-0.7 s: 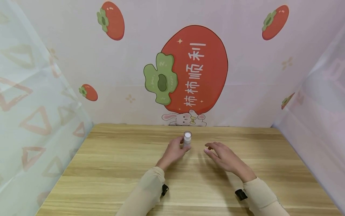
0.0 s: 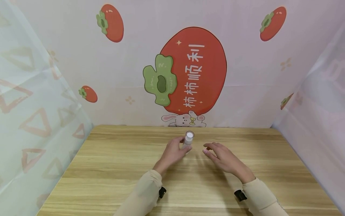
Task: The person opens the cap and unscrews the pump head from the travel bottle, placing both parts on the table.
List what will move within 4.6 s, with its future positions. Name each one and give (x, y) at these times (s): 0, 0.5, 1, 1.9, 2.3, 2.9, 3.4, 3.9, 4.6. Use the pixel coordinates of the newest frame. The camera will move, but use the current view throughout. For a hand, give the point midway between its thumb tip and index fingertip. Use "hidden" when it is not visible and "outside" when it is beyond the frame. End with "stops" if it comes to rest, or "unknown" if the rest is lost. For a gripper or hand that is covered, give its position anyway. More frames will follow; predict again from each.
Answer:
white pump head: (189, 139) (189, 138) (192, 140) (194, 144) (195, 146) stops
clear plastic cap: (189, 137) (190, 137) (194, 139) (196, 144) (197, 145) stops
left hand: (188, 143) (187, 143) (187, 145) (187, 148) (187, 149) (188, 151) stops
right hand: (201, 149) (200, 148) (197, 145) (195, 144) (193, 145) (192, 149) stops

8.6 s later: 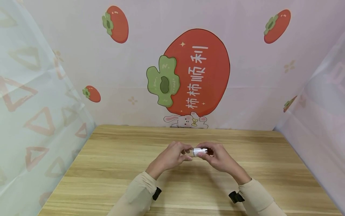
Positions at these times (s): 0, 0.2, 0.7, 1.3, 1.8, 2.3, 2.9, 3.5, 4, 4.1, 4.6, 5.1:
clear plastic cap: (202, 151) (202, 151) (203, 151) (209, 148) (217, 147) (227, 146) (234, 147) (239, 148) (241, 148) stops
right hand: (193, 154) (194, 153) (195, 152) (202, 150) (211, 147) (220, 145) (227, 145) (232, 147) (234, 147) (235, 147) (237, 146) (239, 146)

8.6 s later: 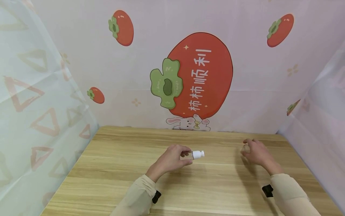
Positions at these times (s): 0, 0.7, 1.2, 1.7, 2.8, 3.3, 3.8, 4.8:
right hand: (241, 148) (237, 147) (227, 150) (217, 154) (201, 159) (197, 162) (196, 158) (197, 156)

